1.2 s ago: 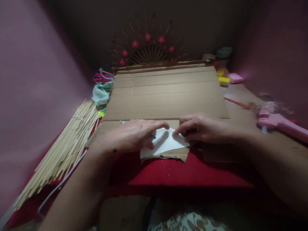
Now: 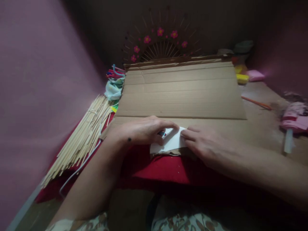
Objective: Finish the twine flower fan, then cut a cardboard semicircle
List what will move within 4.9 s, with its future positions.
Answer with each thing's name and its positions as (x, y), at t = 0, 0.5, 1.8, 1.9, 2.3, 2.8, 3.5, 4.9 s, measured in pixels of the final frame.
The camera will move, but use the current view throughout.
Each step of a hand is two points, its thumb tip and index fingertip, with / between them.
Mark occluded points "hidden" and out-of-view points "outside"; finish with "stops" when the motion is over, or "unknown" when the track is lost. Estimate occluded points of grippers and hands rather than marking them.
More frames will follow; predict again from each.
light blue pencil: (162, 133) (162, 133) (162, 135) (162, 135) (158, 135) (159, 136) (158, 136) (156, 136)
white paper plate semicircle: (171, 141) (168, 140) (178, 138) stops
left hand: (162, 140)/(180, 133) (166, 141)/(179, 134) (167, 140)/(182, 130) (168, 142)/(180, 131) (166, 142)/(178, 129) (163, 143)/(176, 132) (162, 141)/(177, 130) (158, 141)/(172, 128)
right hand: (189, 145)/(183, 148) (174, 147)/(168, 142) (168, 160)/(164, 148) (166, 163)/(163, 149) (161, 173)/(161, 145) (161, 173)/(159, 145) (162, 172)/(160, 140) (153, 166)/(158, 137)

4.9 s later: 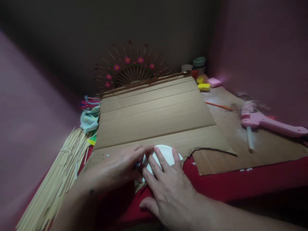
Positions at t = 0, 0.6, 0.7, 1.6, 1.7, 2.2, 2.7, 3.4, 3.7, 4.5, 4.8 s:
light blue pencil: (138, 164) (137, 165) (137, 165) (155, 123) (161, 121) (167, 128) (163, 133) (160, 134) (158, 136) (160, 137) (161, 137)
left hand: (142, 170)/(154, 150) (141, 169)/(155, 151) (141, 168)/(155, 150) (156, 107)/(164, 121) (172, 122)/(170, 124) (172, 122)/(172, 129) (160, 121)/(166, 127) (161, 126)/(165, 127) (157, 126)/(162, 129) (159, 128)/(164, 132) (159, 128)/(163, 133)
right hand: (136, 207)/(141, 165) (136, 205)/(141, 165) (136, 206)/(142, 166) (138, 202)/(141, 163) (137, 201)/(141, 163) (138, 197)/(143, 161) (139, 199)/(144, 165) (138, 201)/(143, 164) (146, 204)/(147, 176) (155, 203)/(155, 167) (159, 206)/(158, 168)

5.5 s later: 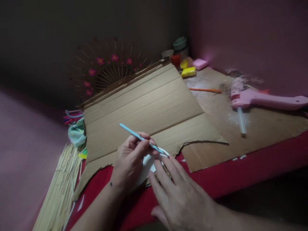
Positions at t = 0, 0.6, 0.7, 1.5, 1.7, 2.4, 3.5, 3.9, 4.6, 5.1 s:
light blue pencil: (143, 139) (142, 139) (143, 140) (144, 141) (142, 140) (138, 139) stops
left hand: (149, 141)/(148, 138) (147, 143)/(152, 144) (150, 143)/(153, 145) (153, 144)/(154, 146) (151, 143)/(153, 146) (148, 141)/(149, 142) (148, 140)/(147, 141) (146, 140)/(146, 142) (145, 140)/(147, 142) (142, 139)/(145, 142)
right hand: (151, 209)/(151, 171) (152, 203)/(152, 174) (152, 203)/(153, 174) (152, 201)/(153, 174) (151, 202)/(153, 174) (152, 202)/(153, 174) (152, 203)/(153, 173) (150, 199)/(151, 171) (140, 192)/(148, 165) (143, 190)/(148, 166)

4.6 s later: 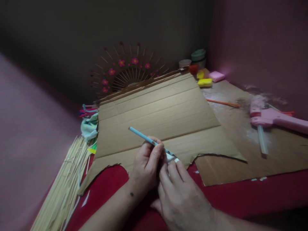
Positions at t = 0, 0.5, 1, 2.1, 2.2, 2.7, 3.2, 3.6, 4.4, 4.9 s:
light blue pencil: (153, 142) (152, 142) (150, 140) (154, 137) (153, 138) (145, 137) (138, 137) (134, 140) (132, 143) (127, 146)
white paper plate semicircle: (163, 167) (162, 166) (158, 168) (159, 169) (159, 168) (157, 169) (156, 169) (158, 170) (155, 170) (155, 171)
left hand: (162, 145)/(163, 147) (159, 143)/(160, 146) (158, 143)/(155, 141) (164, 143)/(165, 145) (163, 141)/(163, 143) (155, 141)/(155, 142) (149, 141)/(149, 142) (145, 143)/(146, 143) (142, 145)/(144, 147) (136, 151)/(139, 152)
right hand: (149, 197)/(159, 170) (152, 196)/(158, 170) (139, 200)/(153, 169) (140, 197)/(157, 186) (139, 200)/(157, 181) (140, 199)/(154, 168) (145, 198)/(149, 166) (145, 200)/(147, 167) (145, 203)/(144, 168) (147, 201)/(144, 168)

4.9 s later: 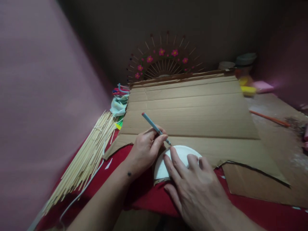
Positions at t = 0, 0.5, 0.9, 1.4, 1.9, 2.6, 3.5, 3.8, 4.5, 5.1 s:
light blue pencil: (157, 129) (149, 138) (144, 145) (139, 155) (136, 166) (140, 189) (132, 165) (173, 126) (188, 129) (175, 126)
left hand: (165, 136)/(166, 138) (158, 144)/(161, 146) (153, 150)/(157, 152) (149, 162)/(153, 162) (145, 172)/(150, 172) (147, 190)/(154, 187) (149, 168)/(152, 164) (187, 134)/(186, 135) (201, 137)/(195, 137) (186, 131)/(182, 133)
right hand: (167, 183)/(166, 154) (167, 182)/(162, 155) (168, 182)/(160, 158) (169, 183)/(161, 161) (177, 183)/(159, 163) (172, 183)/(159, 163) (168, 184)/(160, 162) (171, 184)/(166, 165) (172, 187)/(169, 172) (171, 185)/(173, 175)

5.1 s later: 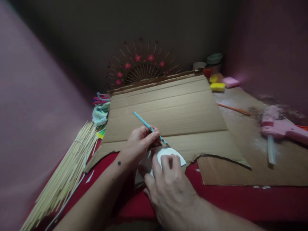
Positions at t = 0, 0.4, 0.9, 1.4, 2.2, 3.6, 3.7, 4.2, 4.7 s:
light blue pencil: (151, 129) (139, 131) (129, 136) (119, 144) (107, 162) (98, 210) (99, 210) (100, 215) (104, 225)
left hand: (161, 133)/(159, 135) (151, 133)/(148, 135) (140, 138)/(140, 139) (132, 146)/(132, 147) (121, 161)/(123, 162) (118, 202)/(123, 196) (118, 201)/(123, 196) (118, 204)/(123, 202) (121, 209)/(127, 208)
right hand: (151, 189)/(155, 178) (147, 186)/(143, 165) (149, 186)/(141, 165) (149, 187)/(140, 164) (148, 187)/(141, 166) (148, 192)/(139, 169) (148, 197)/(138, 171) (148, 214)/(139, 174) (147, 214)/(139, 175)

